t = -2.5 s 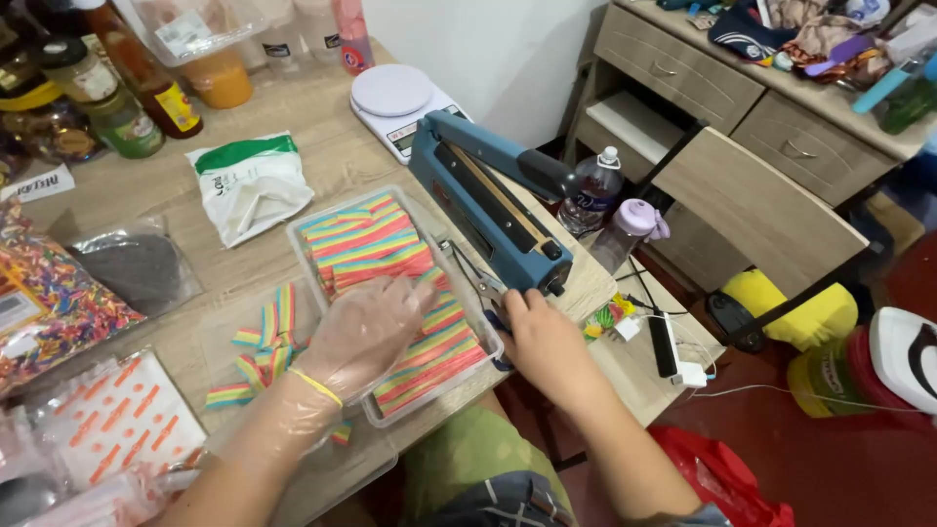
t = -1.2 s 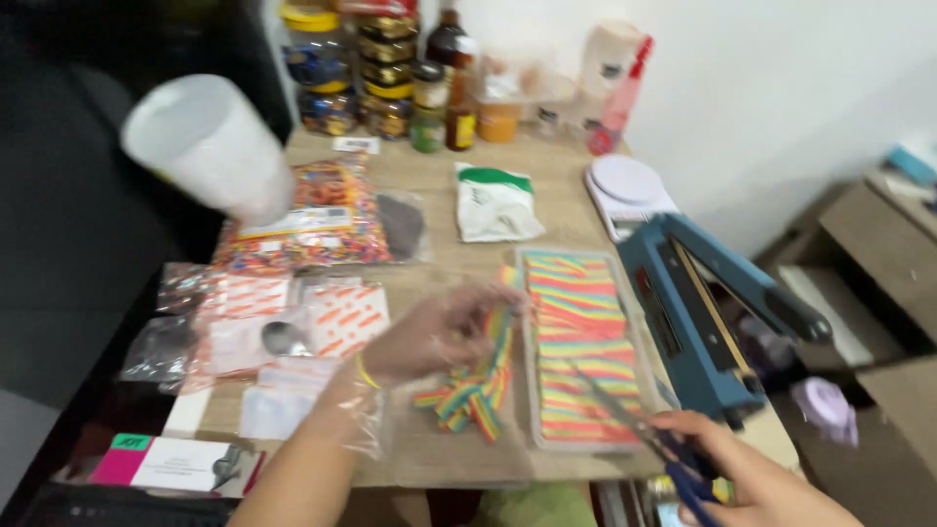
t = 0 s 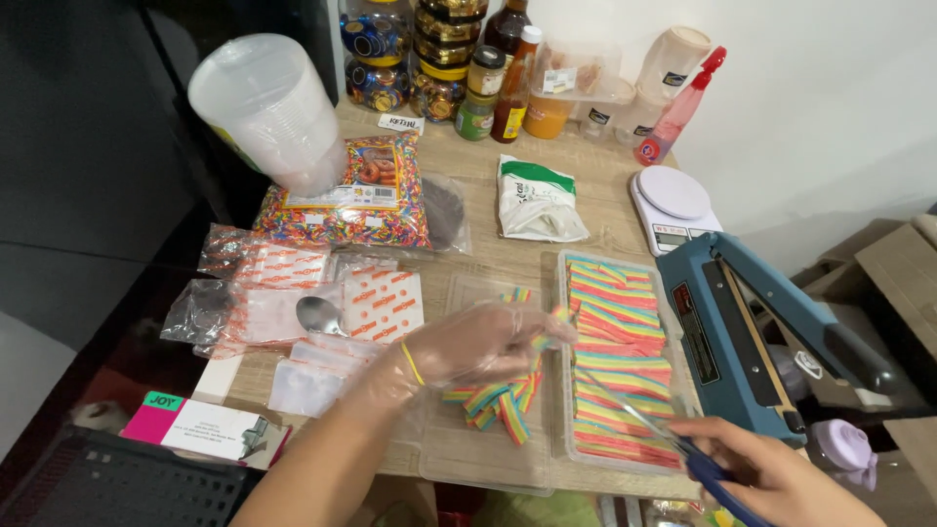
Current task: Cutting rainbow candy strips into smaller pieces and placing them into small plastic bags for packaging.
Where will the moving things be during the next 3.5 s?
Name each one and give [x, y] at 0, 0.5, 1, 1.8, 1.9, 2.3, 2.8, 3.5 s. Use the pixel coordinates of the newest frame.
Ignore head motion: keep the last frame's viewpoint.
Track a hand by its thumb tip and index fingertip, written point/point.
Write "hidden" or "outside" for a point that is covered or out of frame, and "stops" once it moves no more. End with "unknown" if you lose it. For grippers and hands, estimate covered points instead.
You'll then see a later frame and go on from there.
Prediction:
blue-handled scissors: [676, 444] [739, 502] outside outside outside [692, 471] [641, 429] [633, 422]
rainbow candy strip: hidden hidden hidden [650, 319] [634, 310] [562, 347] [554, 342] [564, 354]
left hand: [529, 367]/[576, 351] [571, 362]/[584, 343] [626, 352]/[618, 351] [644, 315]/[649, 320] [631, 303]/[621, 290] [558, 338]/[579, 320] [541, 366]/[574, 324] [551, 382]/[583, 342]
right hand: [702, 471]/[666, 432] outside/[744, 496] outside outside/[745, 525] outside/[736, 514] outside/[679, 451] [660, 475]/[630, 422] [650, 460]/[622, 415]

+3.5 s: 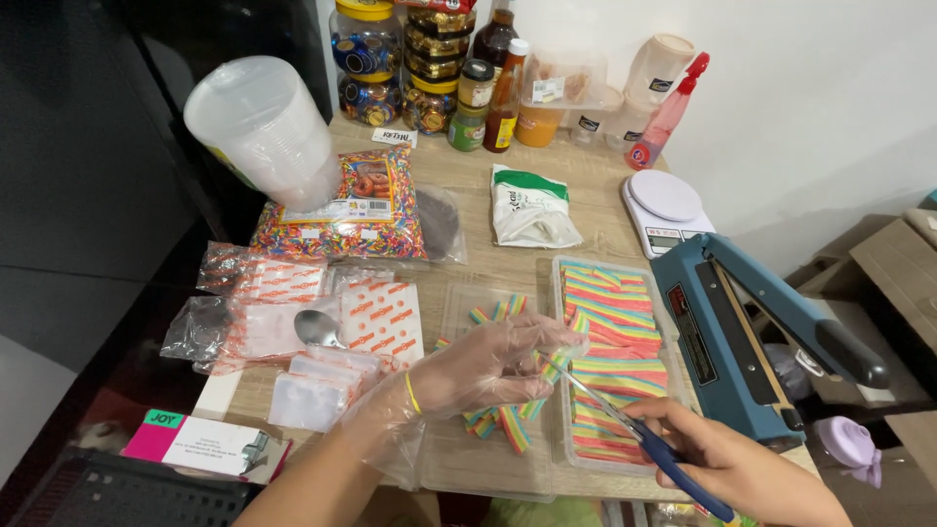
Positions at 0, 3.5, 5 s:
blue-handled scissors: [632, 425] hidden [615, 273]
stack of clear plastic tubs: [269, 135] [472, 179] [522, 212]
left hand: [549, 387]/[579, 345] [478, 196]/[476, 177] [535, 256]/[532, 245]

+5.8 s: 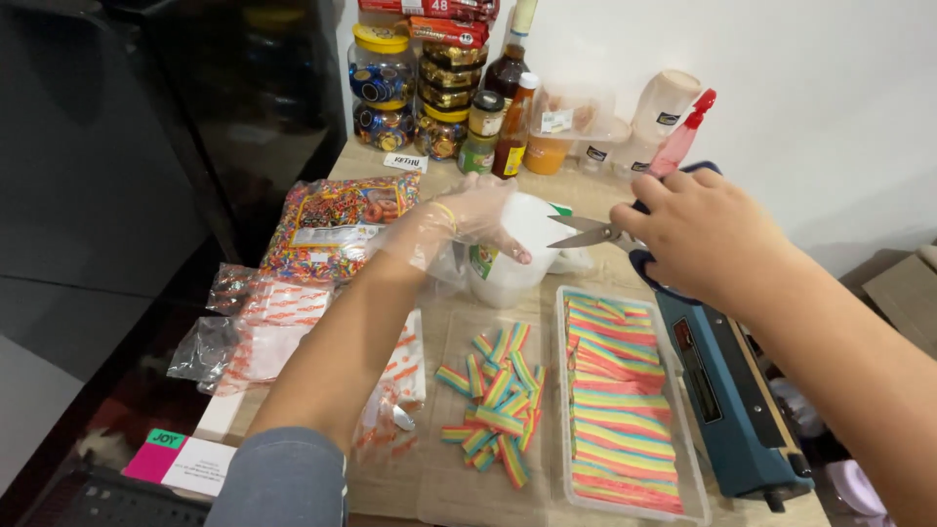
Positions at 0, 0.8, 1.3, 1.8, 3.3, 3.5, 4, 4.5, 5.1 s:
blue-handled scissors: [615, 231] [594, 263] [576, 220] [689, 349] hidden hidden hidden hidden hidden
stack of clear plastic tubs: [515, 252] [513, 253] [516, 252] [521, 253] [505, 256] [500, 258] [495, 253] [504, 246] [606, 193]
green and white paper label: [483, 259] [483, 262] [487, 262] [485, 257] [475, 264] [474, 263] [474, 254] [474, 245] [601, 145]
left hand: [528, 267]/[509, 198] [526, 269]/[509, 211] [542, 261]/[510, 197] [549, 216]/[536, 214] [533, 198]/[496, 210] [534, 201]/[494, 219] [517, 250]/[493, 239] [447, 317]/[431, 322] [408, 229]/[394, 236]
right hand: [652, 262]/[631, 221] [617, 303]/[614, 256] [595, 234]/[591, 223] [705, 372]/[713, 368] [532, 205]/[531, 204] [524, 208]/[516, 192] [488, 218]/[495, 180] [494, 200]/[495, 172] [637, 169]/[656, 132]

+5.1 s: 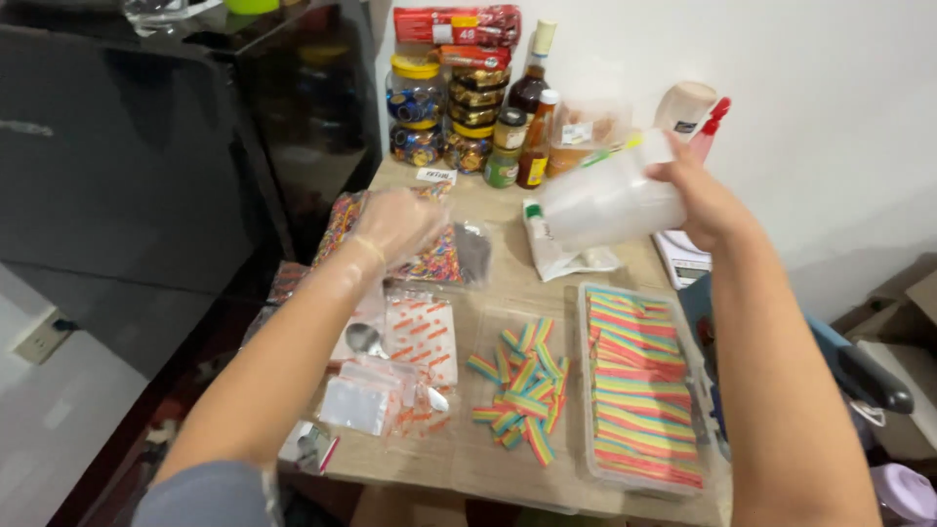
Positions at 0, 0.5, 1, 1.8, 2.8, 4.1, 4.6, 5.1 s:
stack of clear plastic tubs: [615, 193] [570, 239] [564, 245] [549, 237] [570, 235] [564, 231] [560, 224] [546, 243]
green and white paper label: [611, 151] [551, 210] [546, 213] [474, 208] stops
clear plastic wrapper: hidden hidden hidden [504, 281] [528, 268] [527, 260] [522, 256] [530, 282]
left hand: [435, 229]/[424, 236] [521, 161]/[521, 136] [551, 237]/[537, 221] [488, 180]/[484, 184] [538, 250]/[531, 238] [525, 216]/[521, 228] [525, 203]/[528, 197] [524, 185]/[507, 217]
right hand: [641, 170]/[660, 137] [576, 222]/[594, 181] [565, 243]/[574, 194] [590, 238]/[556, 225] [559, 286]/[553, 225] [579, 212]/[614, 214] [585, 236]/[587, 194] [575, 218]/[577, 233]

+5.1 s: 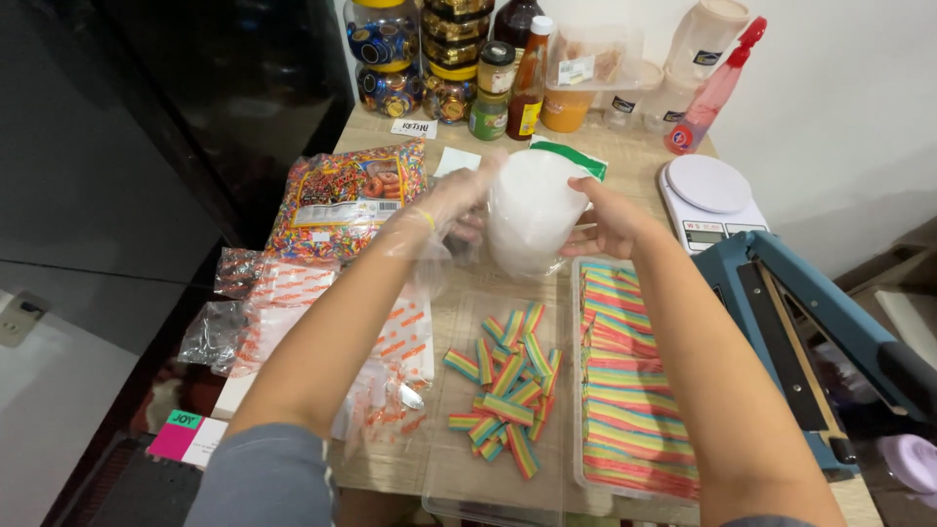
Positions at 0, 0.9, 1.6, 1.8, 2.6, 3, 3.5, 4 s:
stack of clear plastic tubs: [534, 209] [865, 183] outside outside outside outside outside outside
stack of round plastic lids: hidden hidden hidden hidden outside outside outside [513, 262]
clear plastic wrapper: [512, 261] [571, 196] [599, 212] stops
left hand: [502, 146]/[487, 181] [566, 145]/[563, 155] outside outside outside outside outside outside
right hand: [567, 181]/[572, 196] outside/[907, 177] unknown

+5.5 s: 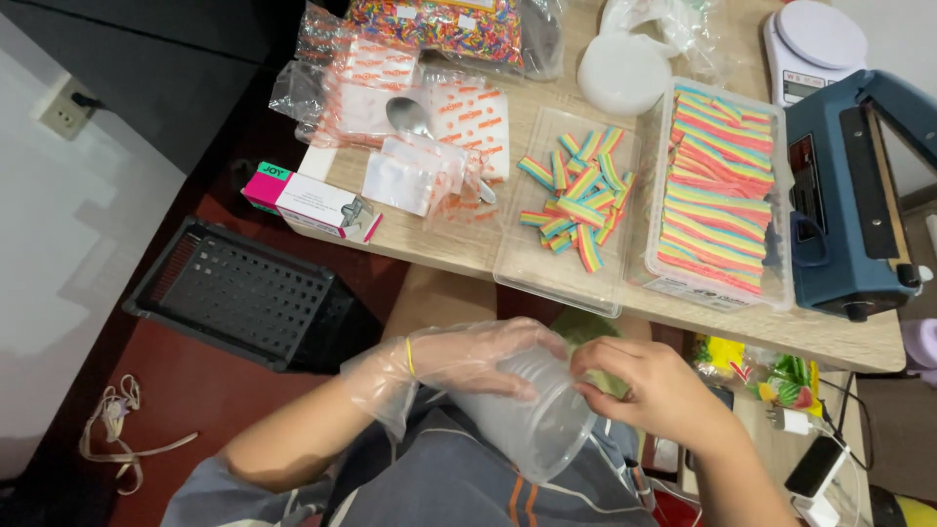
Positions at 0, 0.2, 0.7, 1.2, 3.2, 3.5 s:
stack of clear plastic tubs: [524, 410] [527, 410] [508, 401] [485, 395] outside outside
single clear plastic tub: [562, 430] [566, 435] [658, 459] [595, 454] hidden [814, 247]
left hand: [533, 396]/[563, 355] [541, 388]/[561, 353] [502, 371]/[521, 347] [465, 369]/[481, 325] outside [799, 239]/[798, 148]
right hand: [579, 389]/[579, 380] [581, 388]/[578, 374] [717, 416]/[699, 412] [587, 389]/[583, 396] [628, 370]/[627, 383] [889, 242]/[875, 216]

